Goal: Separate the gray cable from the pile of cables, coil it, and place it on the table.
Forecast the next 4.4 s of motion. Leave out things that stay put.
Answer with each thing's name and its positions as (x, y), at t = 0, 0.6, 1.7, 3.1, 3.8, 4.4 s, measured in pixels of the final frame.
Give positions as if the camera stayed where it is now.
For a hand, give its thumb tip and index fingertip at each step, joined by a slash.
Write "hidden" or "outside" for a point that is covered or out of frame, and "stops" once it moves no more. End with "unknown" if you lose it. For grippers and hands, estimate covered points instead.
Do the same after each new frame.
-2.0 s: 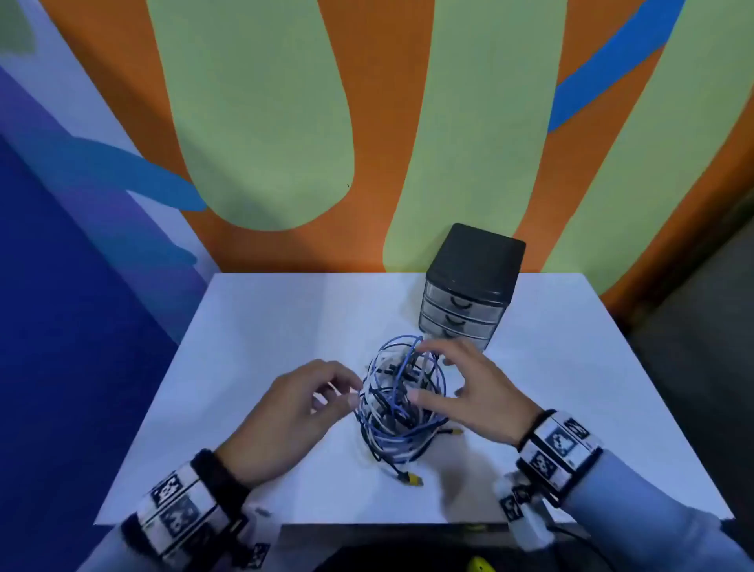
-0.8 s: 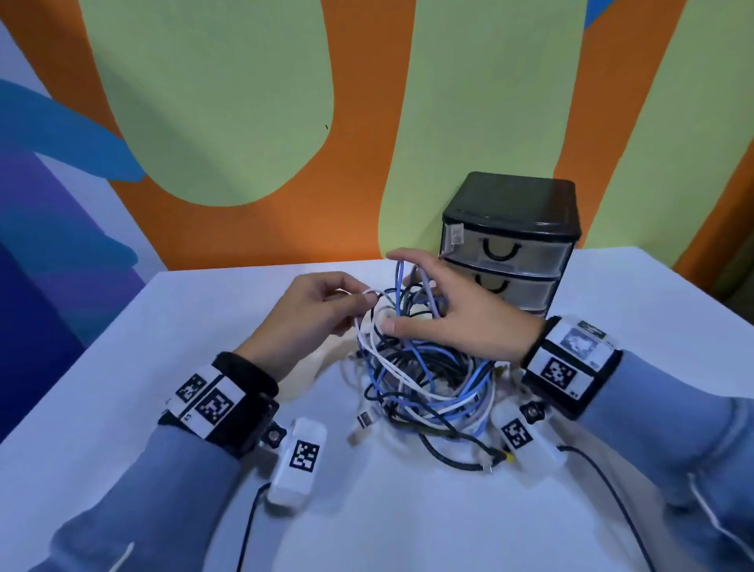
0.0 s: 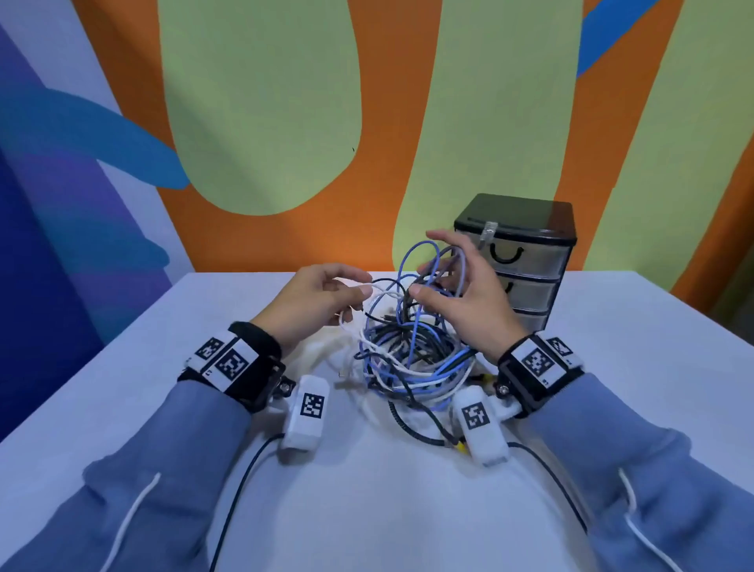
tangled bundle of blue, black and white cables: (412, 348) (408, 339) (377, 327) (379, 354) (380, 339) (375, 345)
gray network cable: (459, 269) (467, 264) hidden hidden (354, 256) (357, 264)
left hand: (368, 288)/(368, 284) (348, 258)/(355, 273) (275, 223)/(281, 230) (374, 293)/(372, 297) (350, 234)/(341, 242) (355, 253)/(346, 261)
right hand: (411, 289)/(427, 238) (414, 275)/(438, 230) (428, 289)/(441, 259) (398, 297)/(388, 266) (460, 260)/(440, 258) (394, 307)/(394, 297)

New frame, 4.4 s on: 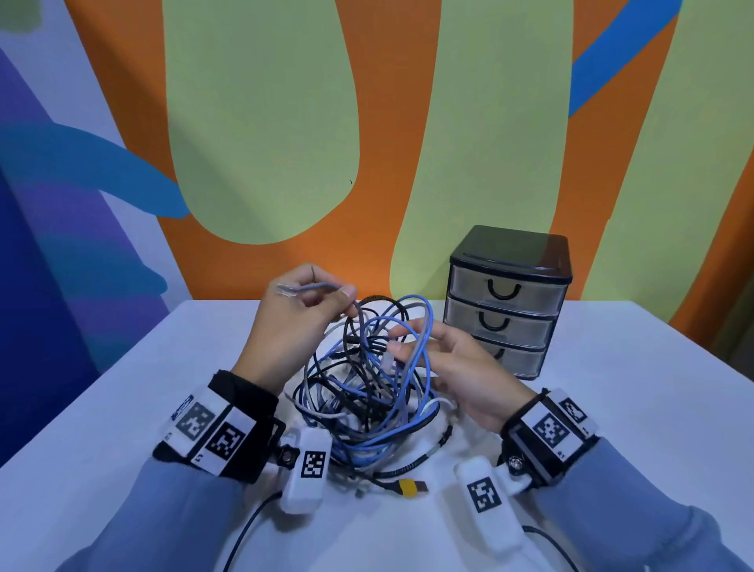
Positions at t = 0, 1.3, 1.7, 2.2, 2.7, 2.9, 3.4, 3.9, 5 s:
tangled bundle of blue, black and white cables: (369, 384) (403, 354) (407, 355) (393, 357) (391, 364) (377, 370) (361, 384) (386, 375) (370, 389)
gray network cable: (351, 302) (369, 305) (367, 317) (399, 309) (405, 270) (392, 283) (366, 273) (390, 272) (378, 324)
left hand: (349, 291)/(340, 298) (350, 302)/(350, 295) (373, 264)/(359, 230) (368, 333)/(368, 320) (390, 325)/(378, 312) (376, 282)/(357, 265) (334, 239)/(328, 281) (322, 337)/(333, 337) (355, 286)/(349, 306)
right hand: (389, 346)/(389, 334) (434, 343)/(440, 306) (431, 347)/(432, 317) (425, 306)/(422, 275) (450, 286)/(433, 250) (434, 295)/(416, 261) (401, 331)/(388, 336) (451, 282)/(434, 293) (417, 374)/(390, 335)

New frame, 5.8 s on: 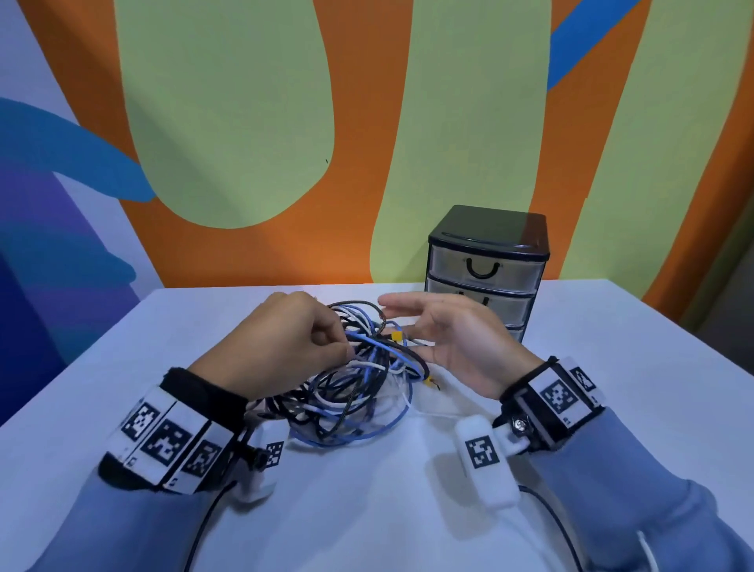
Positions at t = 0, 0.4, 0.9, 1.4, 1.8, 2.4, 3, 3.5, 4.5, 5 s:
tangled bundle of blue, black and white cables: (344, 380) (349, 381) (341, 372) (349, 382) (353, 339) (350, 348) (334, 346) (342, 350) (364, 345) (359, 352)
gray network cable: hidden hidden hidden hidden (367, 320) (397, 308) (385, 276) (409, 254) (390, 240) (389, 242)
left hand: (353, 351)/(338, 366) (346, 346)/(335, 362) (348, 318)/(344, 334) (406, 322)/(409, 285) (317, 317)/(343, 297) (354, 322)/(386, 268) (275, 301)/(301, 297) (327, 317)/(328, 333) (248, 300)/(272, 264) (366, 268)/(368, 254)
right hand: (419, 329)/(383, 307) (387, 337)/(406, 347) (381, 355)/(375, 333) (382, 339)/(379, 337) (402, 301)/(387, 288) (388, 297)/(396, 302) (429, 264)/(433, 297) (479, 237)/(462, 251) (489, 229)/(452, 222) (433, 260)/(406, 261)

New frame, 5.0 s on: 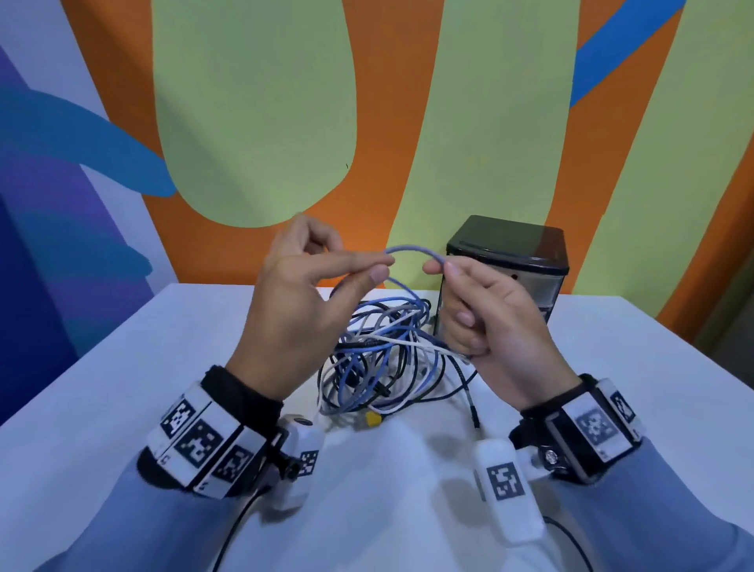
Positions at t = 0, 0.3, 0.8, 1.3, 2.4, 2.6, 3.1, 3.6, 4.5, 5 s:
tangled bundle of blue, black and white cables: (377, 356) (378, 354) (374, 363) (367, 361) (375, 355) (379, 354) (350, 350) (398, 366) (369, 354) (351, 333)
gray network cable: (412, 249) (416, 237) (420, 239) (360, 225) (391, 294) (384, 280) (368, 280) (397, 268) (464, 239) (368, 170)
left hand: (389, 273)/(391, 259) (365, 273)/(352, 244) (377, 261)/(385, 243) (276, 214)/(290, 229) (362, 277)/(363, 285) (340, 256)/(340, 267) (310, 257)/(315, 267) (453, 272)/(457, 229) (362, 311)/(335, 318) (291, 214)/(307, 231)
right hand: (455, 269)/(428, 269) (490, 246)/(466, 240) (467, 258)/(443, 256) (390, 341)/(377, 307) (433, 305)/(452, 285) (434, 289)/(479, 320) (424, 371)/(417, 343) (417, 305)/(435, 311) (555, 220)/(550, 236) (439, 280)/(434, 293)

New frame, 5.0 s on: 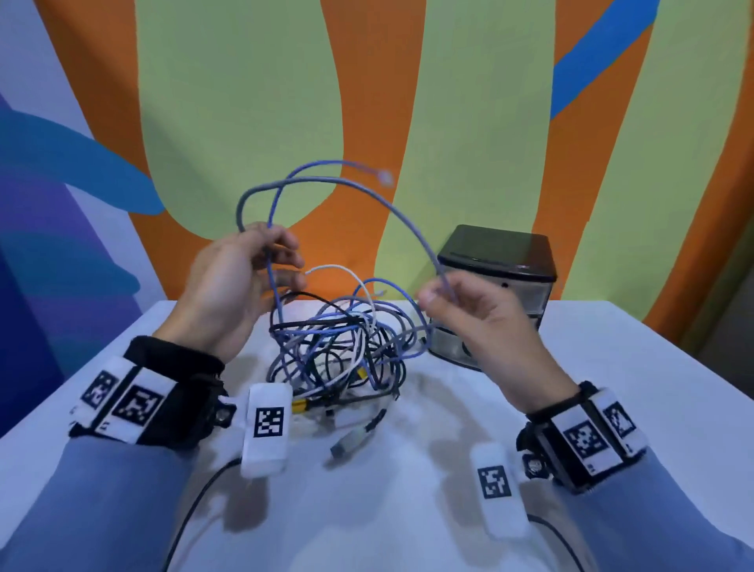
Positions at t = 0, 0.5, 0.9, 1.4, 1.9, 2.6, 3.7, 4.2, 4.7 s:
tangled bundle of blue, black and white cables: (342, 348) (354, 375) (351, 377) (350, 384) (356, 363) (346, 340) (350, 379) (357, 387) (360, 407)
gray network cable: (353, 186) (352, 217) (349, 286) (341, 286) (346, 290) (341, 279) (338, 264) (291, 232) (308, 265)
left hand: (278, 231)/(295, 247) (256, 248)/(256, 218) (319, 341)/(282, 358) (307, 347)/(333, 311) (299, 324)/(311, 326) (281, 286)/(288, 295) (286, 265)/(302, 266) (222, 206)/(238, 230) (270, 245)/(293, 250)
right hand: (427, 293)/(422, 306) (448, 292)/(435, 307) (417, 357)/(411, 349) (415, 394)/(412, 403) (406, 350)/(390, 350) (434, 358)/(406, 356) (395, 346)/(387, 348) (372, 378)/(365, 338) (389, 378)/(392, 374)

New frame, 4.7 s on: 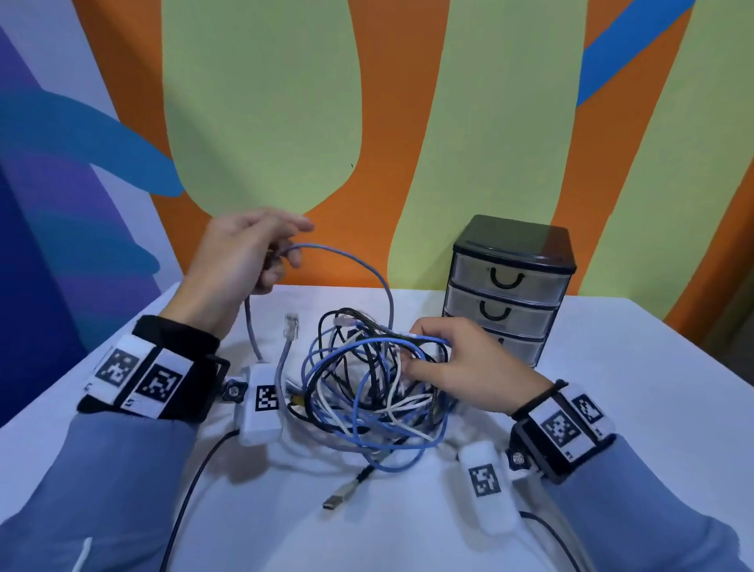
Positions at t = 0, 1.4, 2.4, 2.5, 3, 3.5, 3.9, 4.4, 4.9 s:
tangled bundle of blue, black and white cables: (371, 389) (438, 362) (424, 391) (427, 389) (437, 379) (434, 383) (441, 372) (445, 364) (435, 376)
gray network cable: (324, 248) (215, 222) (264, 269) (273, 270) (210, 312) (262, 320) (302, 370) (353, 375) (239, 289)
left hand: (287, 226)/(309, 233) (156, 210)/(158, 212) (346, 331)/(380, 313) (353, 345)/(383, 330) (350, 296)/(343, 313) (357, 317)/(358, 330) (360, 329)/(374, 328) (402, 341)/(390, 350) (213, 197)/(214, 204)
right hand: (400, 363)/(403, 359) (471, 321)/(457, 304) (384, 405)/(409, 382) (389, 401)/(417, 379) (417, 372)/(433, 349) (418, 372)/(383, 353) (447, 327)/(419, 334) (453, 311)/(442, 332) (410, 348)/(434, 358)

